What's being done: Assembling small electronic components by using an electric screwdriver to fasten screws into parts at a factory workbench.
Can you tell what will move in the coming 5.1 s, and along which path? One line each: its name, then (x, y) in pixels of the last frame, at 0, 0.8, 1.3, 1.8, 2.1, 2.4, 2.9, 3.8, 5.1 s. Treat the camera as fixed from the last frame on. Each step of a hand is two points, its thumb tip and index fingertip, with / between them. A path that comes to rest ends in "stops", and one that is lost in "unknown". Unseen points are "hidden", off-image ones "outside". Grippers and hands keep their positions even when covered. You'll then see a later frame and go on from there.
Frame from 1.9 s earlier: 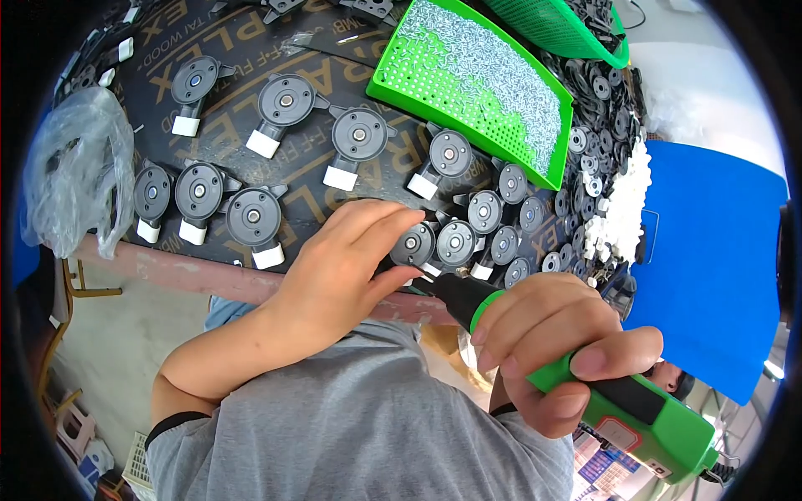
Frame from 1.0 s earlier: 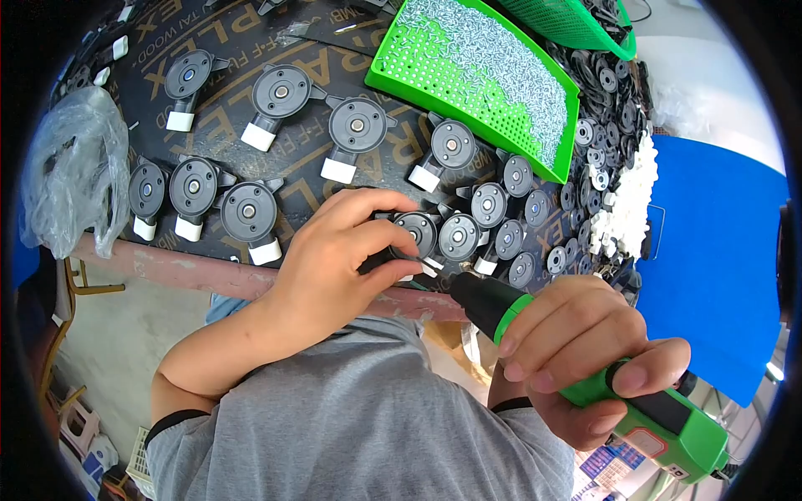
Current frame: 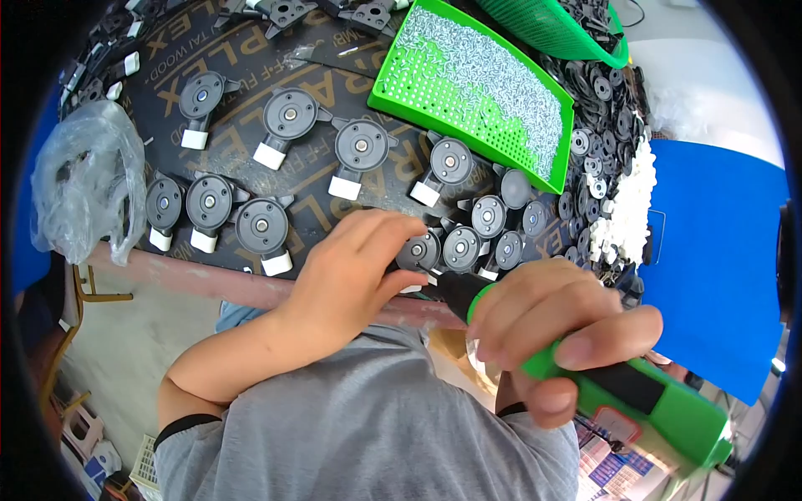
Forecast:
green electric screwdriver: (586, 371) (647, 173) (662, 277) (608, 290) (609, 279) (667, 229) (643, 165) (597, 305) (645, 164)
round black plastic part with white tab: (419, 249) (446, 269) stops
round black plastic part with white tab: (361, 145) (410, 221) (424, 227) stops
left hand: (416, 280)/(420, 225) (393, 255)/(410, 205) (416, 256)/(425, 202) unknown
right hand: (565, 406)/(594, 345) (637, 130)/(641, 122) (710, 305)/(713, 252) (608, 340)/(628, 281) (572, 330)/(602, 265) (707, 237)/(703, 197) (644, 114)/(650, 112) (597, 373)/(633, 296) (650, 123)/(650, 117)

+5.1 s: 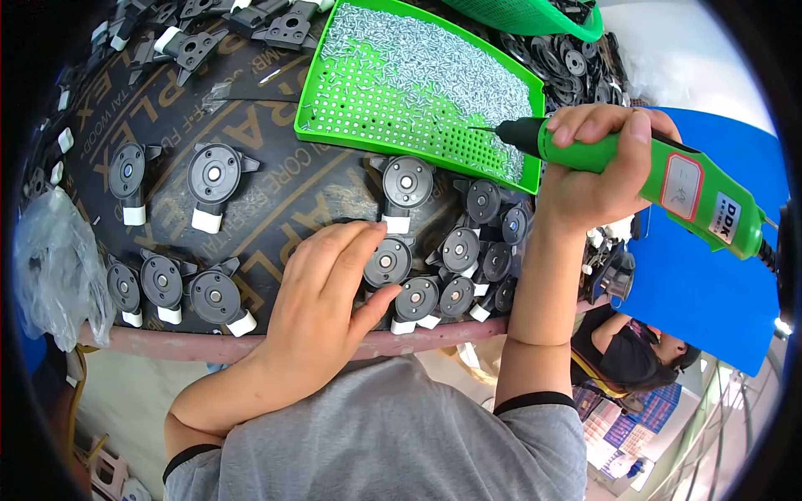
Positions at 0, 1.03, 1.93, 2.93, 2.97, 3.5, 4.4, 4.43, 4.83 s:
green electric screwdriver: (637, 169) (543, 431) (543, 413) (668, 207) (667, 198) (644, 159) (501, 467) (501, 467) (530, 437)
round black plastic part with white tab: (214, 297) (214, 297) (214, 297) (216, 288) (219, 287) (324, 270) stops
left hand: (388, 291)/(380, 228) (389, 288)/(390, 228) (386, 288)/(392, 227) (232, 315)/(221, 272) (231, 311)/(224, 269) (316, 301)/(330, 252) (340, 296)/(328, 235) (341, 296)/(329, 235) (337, 299)/(325, 240)
right hand: (642, 119)/(641, 108) (531, 474)/(573, 426) (535, 465)/(573, 411) (687, 184)/(684, 134) (675, 168)/(676, 127) (622, 117)/(632, 97) outside/(504, 424) outside/(483, 435) outside/(543, 415)

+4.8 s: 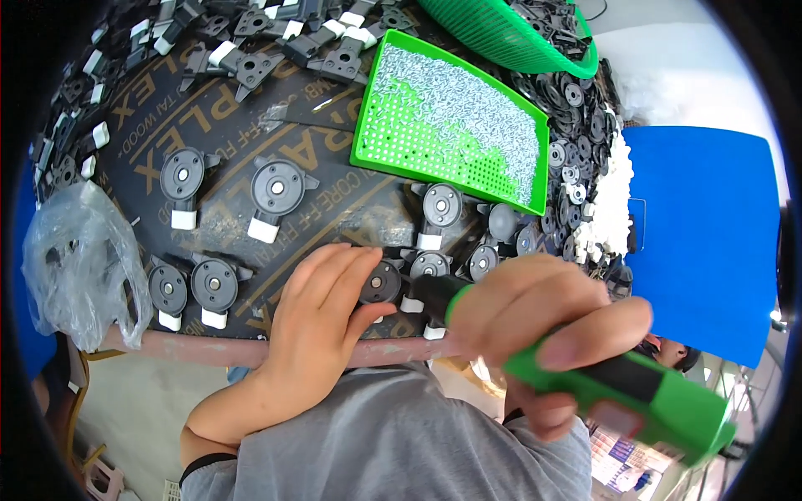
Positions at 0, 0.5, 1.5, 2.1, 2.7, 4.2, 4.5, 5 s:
green electric screwdriver: (581, 368) (634, 176) (583, 371) (582, 355) (584, 355) (586, 385) (565, 386) (560, 363)
round black plastic part with white tab: (377, 283) (400, 277) hidden (403, 273) stops
left hand: (379, 309)/(375, 254) (408, 311)/(394, 243) unknown
right hand: (557, 436)/(589, 347) (630, 148)/(624, 120) (586, 440)/(630, 346) (581, 417)/(611, 317) (597, 429)/(635, 335) (621, 463)/(651, 394) (579, 463)/(625, 390) (539, 430)/(568, 336)

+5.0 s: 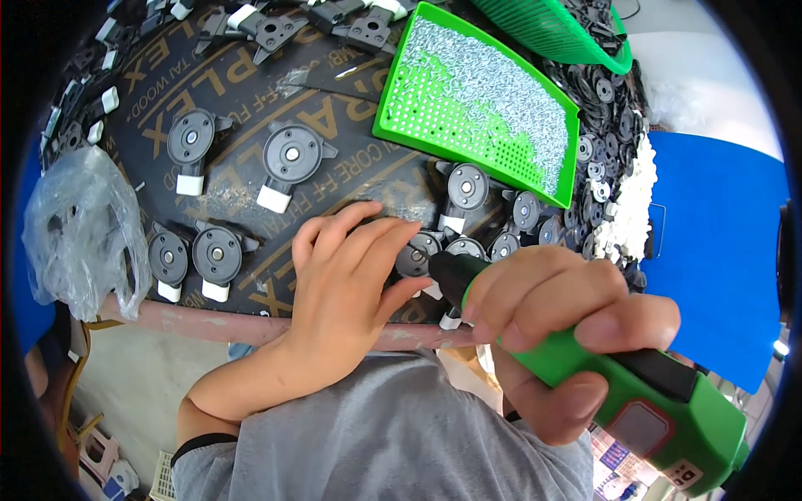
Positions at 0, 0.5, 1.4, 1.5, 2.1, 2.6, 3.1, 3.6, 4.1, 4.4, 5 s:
green electric screwdriver: (594, 368) (672, 183) (640, 377) (600, 397) (586, 393) (683, 231) (665, 184) (681, 316) (613, 374) (616, 380) (650, 159)
round black plastic part with white tab: (417, 256) (418, 253) (423, 252) (419, 250) (419, 249) (449, 258) stops
round black plastic part with white tab: (292, 154) (292, 154) (292, 154) (292, 154) (292, 154) (302, 150) (376, 249) (397, 254) (400, 255) stops
left hand: (415, 284)/(416, 228) (421, 289)/(409, 216) (418, 279)/(419, 217) (417, 277)/(420, 217) (418, 277)/(421, 219) (286, 190)/(303, 128) (377, 277)/(375, 217) (399, 280)/(398, 225) (405, 278)/(406, 224) (402, 282)/(402, 227) (409, 289)/(398, 216)
right hand: (562, 440)/(605, 339) (682, 151)/(678, 131) (661, 444)/(706, 365) (591, 466)/(649, 394) (553, 455)/(598, 367) (707, 216)/(700, 180) (665, 147)/(659, 127) (732, 376)/(744, 287) (581, 464)/(623, 333) (533, 435)/(598, 331) (653, 121)/(637, 78)

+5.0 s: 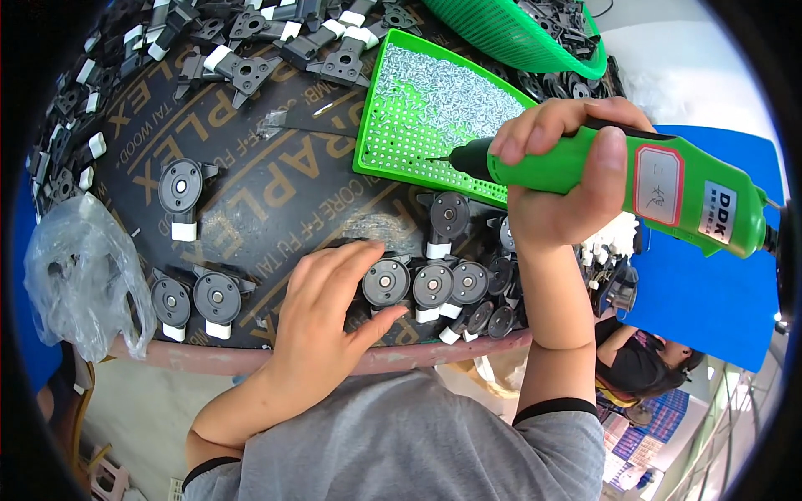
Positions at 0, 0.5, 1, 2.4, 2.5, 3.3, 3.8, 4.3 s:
green electric screwdriver: (612, 173) (633, 324) (532, 400) (549, 409) (551, 412) (531, 383) (607, 160) (626, 214)
left hand: (395, 312)/(377, 247) (394, 306)/(382, 251) (392, 305)/(381, 251) (382, 304)/(377, 284) (382, 304)/(374, 286) (390, 307)/(377, 253) (401, 314)/(378, 242) (396, 308)/(377, 244)
right hand: (612, 135)/(596, 90) (705, 409)/(721, 295) (517, 482)/(554, 376) outside/(619, 431) outside/(616, 428) (549, 461)/(568, 347) (615, 124)/(597, 82) (692, 228)/(674, 147)

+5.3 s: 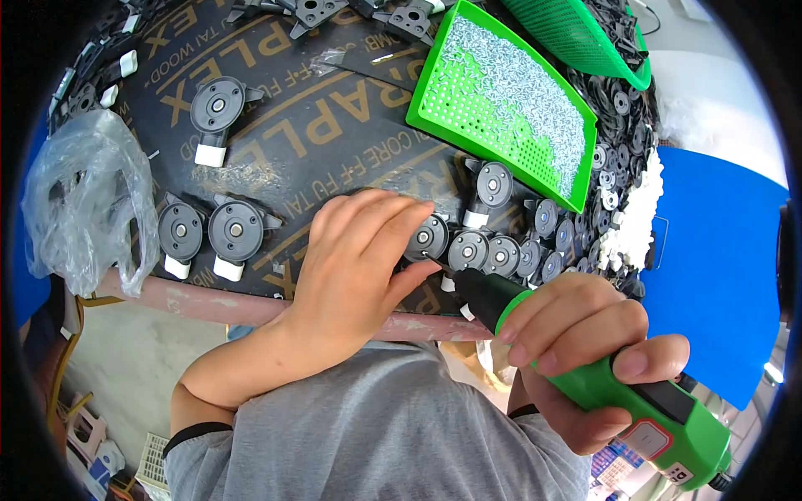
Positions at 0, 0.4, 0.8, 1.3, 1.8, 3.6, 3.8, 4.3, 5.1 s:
green electric screwdriver: (599, 378) (596, 367) (658, 316) (668, 160) (682, 207) (675, 179) (641, 368) (590, 398) (657, 144)
round black plastic part with white tab: (236, 229) (236, 229) (236, 229) (282, 219) (378, 235) (381, 232) (386, 232) (385, 233) (388, 227)
left hand: (421, 266)/(427, 205) (420, 268)/(426, 206) (381, 294)/(392, 209) (280, 257)/(294, 194) (385, 269)/(382, 205) (389, 268)/(381, 200) (392, 265)/(386, 200) (392, 262)/(389, 199) (399, 266)/(385, 190)
right hand: (590, 455)/(634, 369) (579, 450)/(612, 362) (687, 415)/(740, 313) (645, 110)/(661, 90) (713, 193)/(718, 153) (682, 137)/(693, 109) (671, 425)/(732, 345) (500, 429)/(581, 318) (645, 95)/(647, 75)

